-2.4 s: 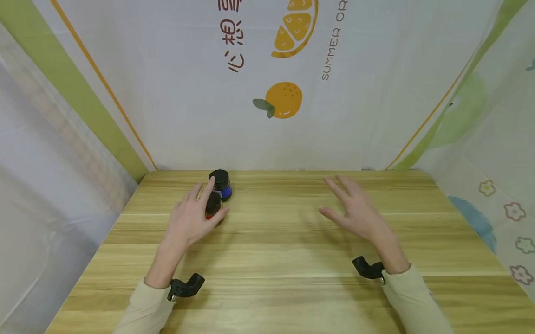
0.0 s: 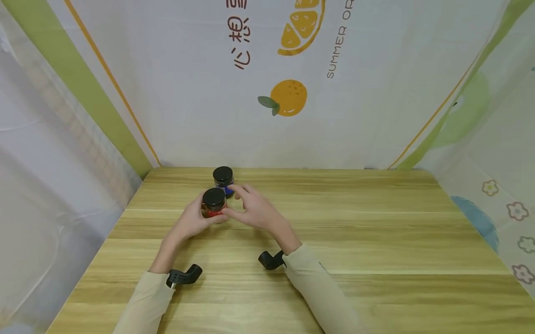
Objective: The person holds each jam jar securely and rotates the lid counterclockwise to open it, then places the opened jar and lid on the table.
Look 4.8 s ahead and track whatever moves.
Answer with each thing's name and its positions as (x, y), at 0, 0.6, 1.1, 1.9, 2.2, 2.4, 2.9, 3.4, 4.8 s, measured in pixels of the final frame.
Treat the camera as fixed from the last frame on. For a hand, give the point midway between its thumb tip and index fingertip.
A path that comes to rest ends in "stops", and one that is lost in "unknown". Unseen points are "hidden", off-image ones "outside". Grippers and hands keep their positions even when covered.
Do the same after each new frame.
jam jar with red label: (215, 209) (214, 209) (215, 209) (229, 208) (241, 213) (249, 215) (271, 226) (281, 234) (278, 221)
black jar lid with white inside: (214, 197) (214, 197) (216, 197) (232, 194) (244, 199) (252, 202) (275, 212) (288, 218) (306, 209)
left hand: (217, 206) (217, 206) (218, 206) (231, 206) (242, 211) (251, 214) (271, 224) (285, 232) (282, 226)
right hand: (221, 199) (215, 198) (217, 199) (228, 200) (238, 204) (245, 207) (264, 214) (277, 218) (298, 210)

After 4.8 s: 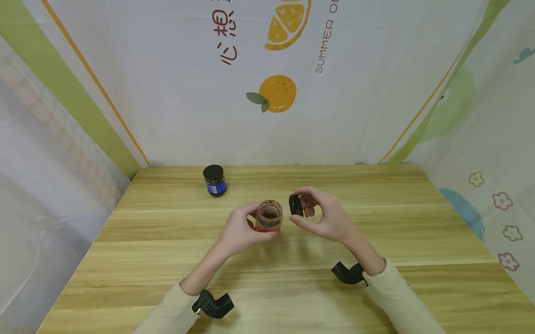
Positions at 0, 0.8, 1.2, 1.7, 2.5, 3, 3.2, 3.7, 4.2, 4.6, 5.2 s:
black jar lid with white inside: (296, 206) (305, 211) (304, 212) (305, 217) stops
left hand: (273, 223) (270, 215) (270, 216) (269, 214) (261, 202) (235, 181) (225, 177) (210, 175) (204, 176) (203, 178) (207, 180)
right hand: (288, 207) (299, 212) (300, 214) (303, 221) (303, 218) (296, 198) (289, 191) (266, 179) (235, 169) (216, 167) (205, 167)

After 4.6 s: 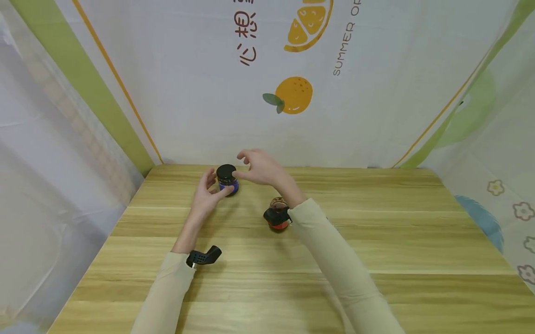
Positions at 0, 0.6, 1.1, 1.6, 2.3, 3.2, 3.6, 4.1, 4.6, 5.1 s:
jam jar with blue label: (228, 184) (228, 185) (227, 189) (227, 193) (225, 182) (257, 190) (276, 203) (295, 219) (299, 226) (301, 231)
black jar lid with white inside: (227, 172) (226, 173) (223, 175) (223, 178) (224, 166) (260, 173) (281, 186) (301, 202) (308, 209) (309, 214)
left hand: (217, 177) (220, 179) (224, 183) (226, 187) (228, 178) (261, 188) (281, 200) (301, 220) (307, 226) (306, 233)
right hand: (231, 167) (219, 167) (216, 178) (218, 182) (218, 171) (252, 180) (271, 193) (291, 207) (298, 212) (298, 218)

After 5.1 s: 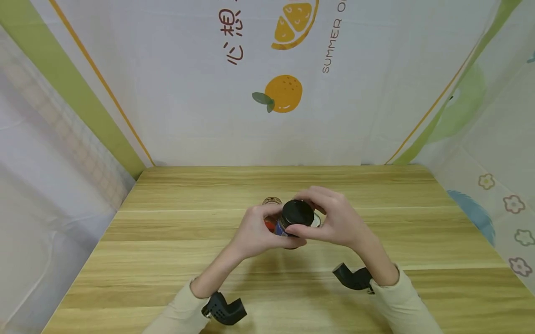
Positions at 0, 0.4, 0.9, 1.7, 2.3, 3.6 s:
jam jar with blue label: (291, 231) (293, 235) (291, 228) (277, 229) (272, 233) (271, 241)
black jar lid with white inside: (298, 213) (300, 212) (309, 200) (320, 215) (318, 228) (314, 245)
left hand: (296, 233) (298, 236) (297, 232) (281, 231) (276, 235) (274, 240)
right hand: (287, 218) (289, 213) (301, 201) (313, 218) (313, 231) (312, 249)

